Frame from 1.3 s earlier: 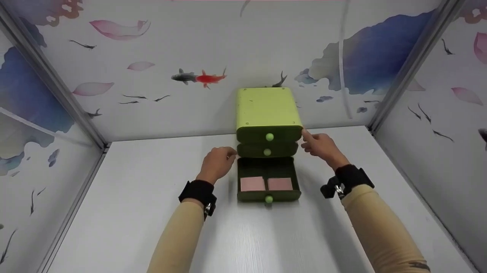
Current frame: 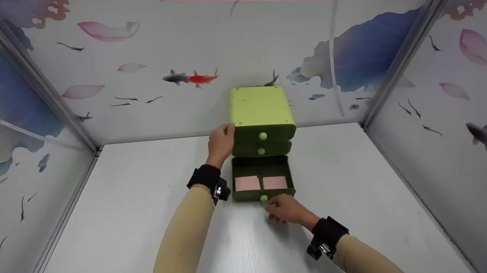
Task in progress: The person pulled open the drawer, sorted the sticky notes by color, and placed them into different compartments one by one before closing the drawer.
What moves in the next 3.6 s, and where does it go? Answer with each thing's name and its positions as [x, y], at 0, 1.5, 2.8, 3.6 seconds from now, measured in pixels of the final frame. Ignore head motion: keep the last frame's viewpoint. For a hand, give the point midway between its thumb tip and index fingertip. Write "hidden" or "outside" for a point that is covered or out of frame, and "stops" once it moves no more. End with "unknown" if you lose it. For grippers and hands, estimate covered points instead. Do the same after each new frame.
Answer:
green drawer with round knob: [263, 181] [261, 170] [260, 161] [260, 161]
right hand: [268, 208] [264, 185] [265, 168] [265, 171]

